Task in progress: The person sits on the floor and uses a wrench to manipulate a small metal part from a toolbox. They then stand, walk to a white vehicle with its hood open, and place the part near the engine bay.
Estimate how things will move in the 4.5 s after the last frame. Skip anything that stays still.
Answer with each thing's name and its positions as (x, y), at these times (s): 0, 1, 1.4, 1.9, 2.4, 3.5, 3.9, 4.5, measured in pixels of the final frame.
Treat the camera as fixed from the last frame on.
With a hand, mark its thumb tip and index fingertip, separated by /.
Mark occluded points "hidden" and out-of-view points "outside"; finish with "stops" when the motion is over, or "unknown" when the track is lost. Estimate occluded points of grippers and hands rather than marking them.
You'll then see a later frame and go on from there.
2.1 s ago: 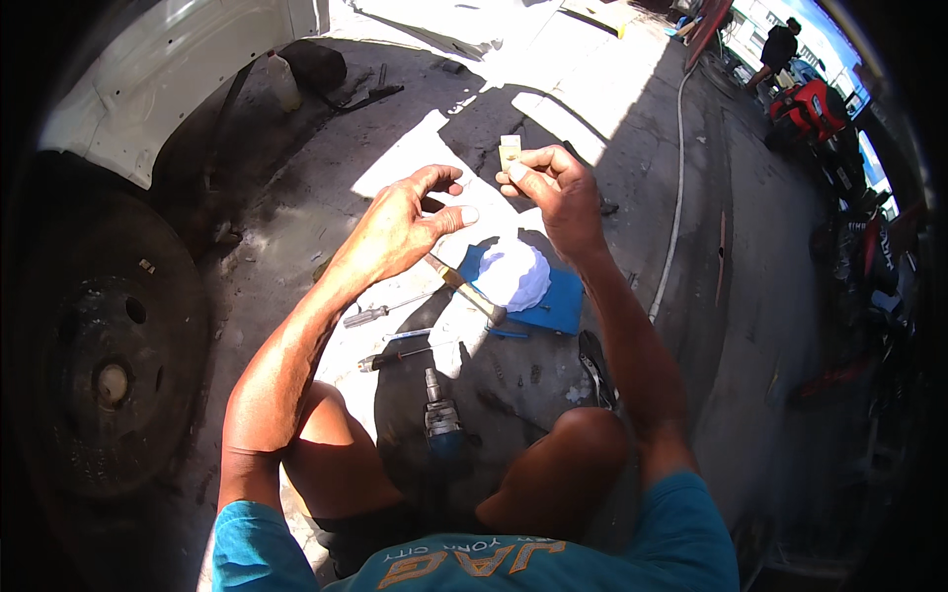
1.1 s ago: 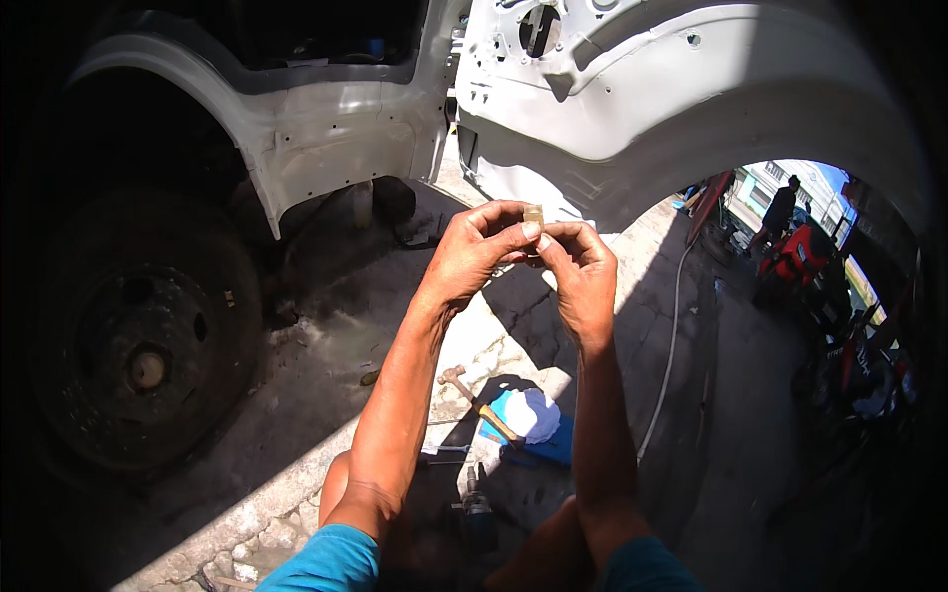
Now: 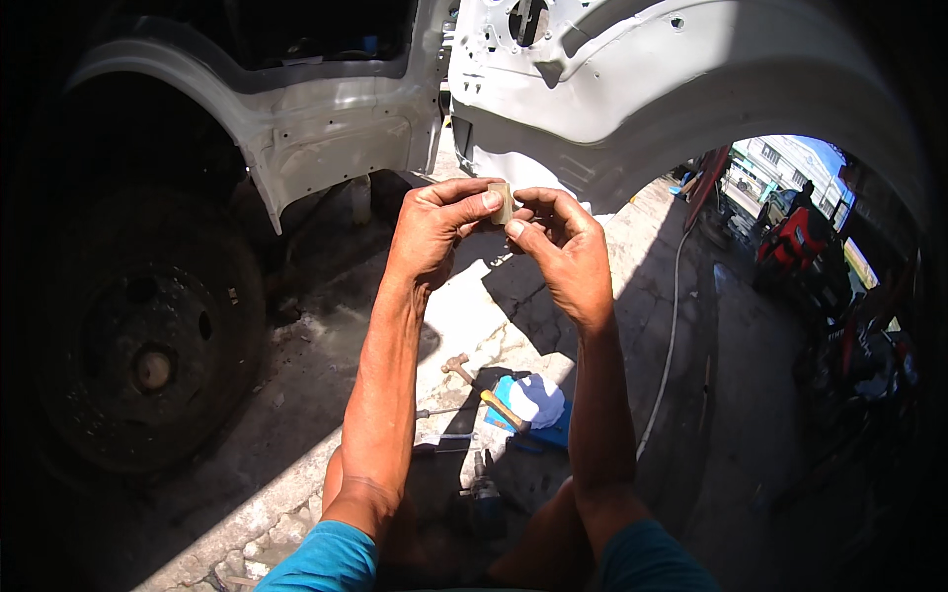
small beige rectangular slider clip with a metal pin: (501, 203) (492, 207) (485, 207) (486, 205) (495, 205) (567, 199) (576, 203) (581, 204)
left hand: (494, 196)/(498, 184) (471, 199)/(490, 186) (461, 197)/(483, 185) (465, 195)/(485, 189) (483, 196)/(492, 190) (515, 213)/(518, 200) stops
right hand: (513, 224)/(517, 199) (505, 230)/(506, 204) (484, 225)/(498, 207) (485, 220)/(497, 207) (496, 216)/(496, 207) (578, 207)/(559, 190) (586, 206)/(570, 192) (589, 208)/(575, 195)

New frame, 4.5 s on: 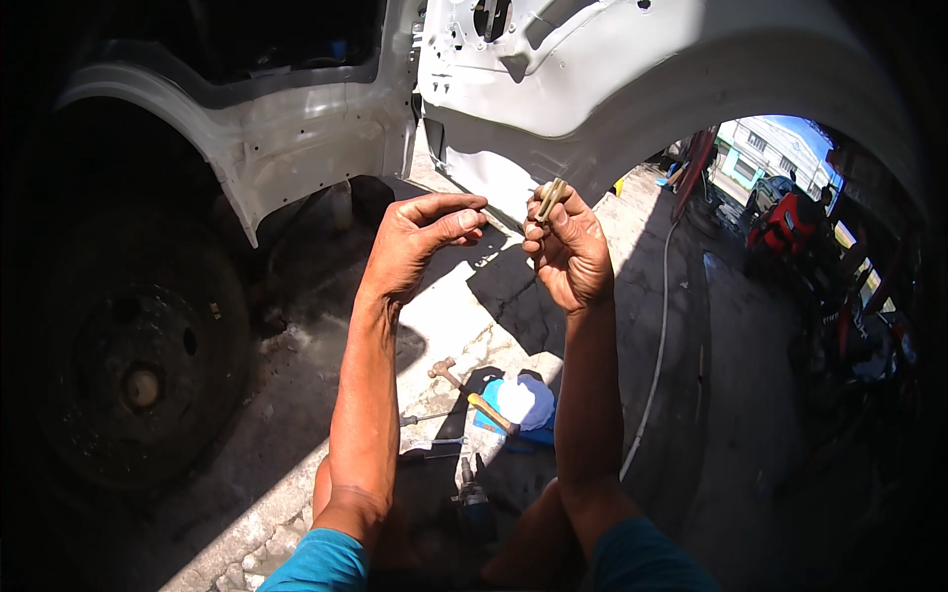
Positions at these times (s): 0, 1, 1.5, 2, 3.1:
small beige rectangular slider clip with a metal pin: (550, 201) (542, 182) (548, 179) hidden (543, 179)

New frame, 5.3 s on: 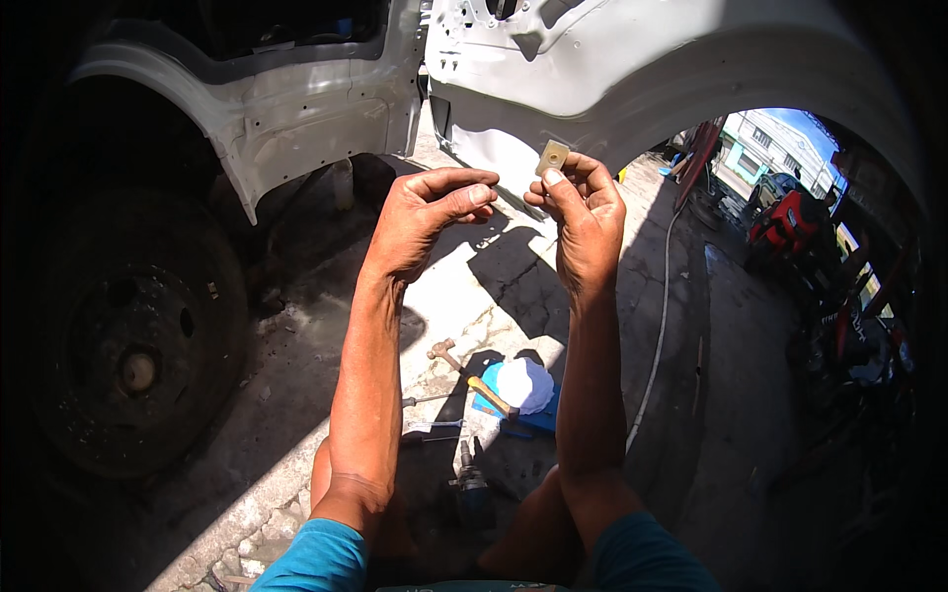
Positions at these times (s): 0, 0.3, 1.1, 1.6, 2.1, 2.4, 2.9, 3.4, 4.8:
small beige rectangular slider clip with a metal pin: hidden (549, 159) (539, 164) (539, 164) (541, 163) (540, 161) (524, 161) (496, 172) (483, 185)

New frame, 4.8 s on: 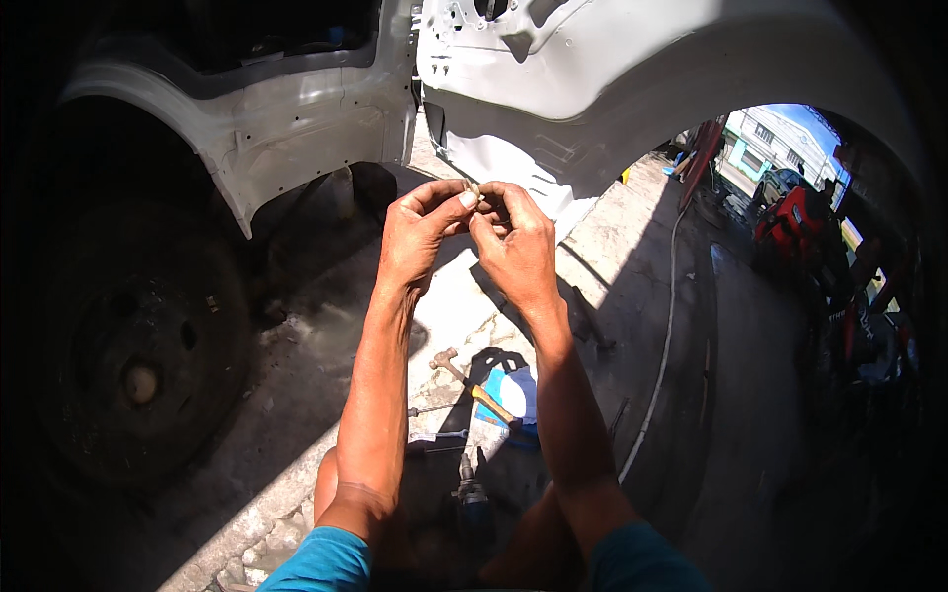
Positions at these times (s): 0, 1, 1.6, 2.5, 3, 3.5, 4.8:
small beige rectangular slider clip with a metal pin: (474, 192) (482, 402) (376, 252) outside outside stops
left hand: (468, 194)/(468, 187) (506, 394)/(503, 403) (364, 275)/(355, 278) (160, 578)/(164, 570) unknown
right hand: (477, 213)/(481, 189) (509, 413)/(509, 404) (386, 232)/(388, 222) outside outside/(512, 1) outside outside

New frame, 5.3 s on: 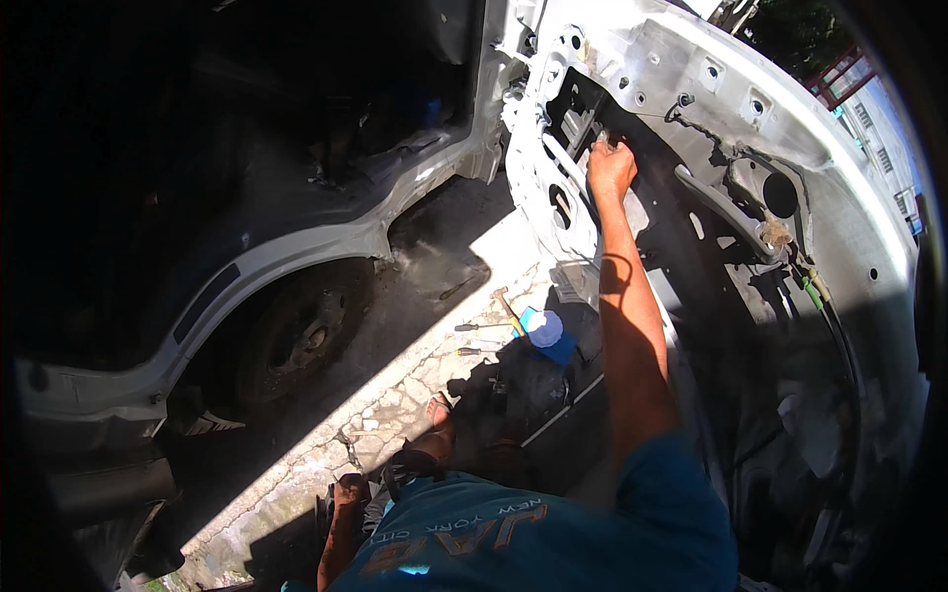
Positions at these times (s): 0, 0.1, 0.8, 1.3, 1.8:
small beige rectangular slider clip with a metal pin: (603, 138) (610, 145) (490, 431) (542, 474) hidden
left hand: (366, 475)/(366, 481) (364, 474)/(365, 477) (469, 442)/(473, 426) (540, 480)/(543, 474) (522, 435)/(519, 430)
right hand: (606, 141)/(612, 150) (612, 150)/(620, 151) (491, 443)/(494, 429) (535, 487)/(544, 474) (545, 507)/(548, 501)

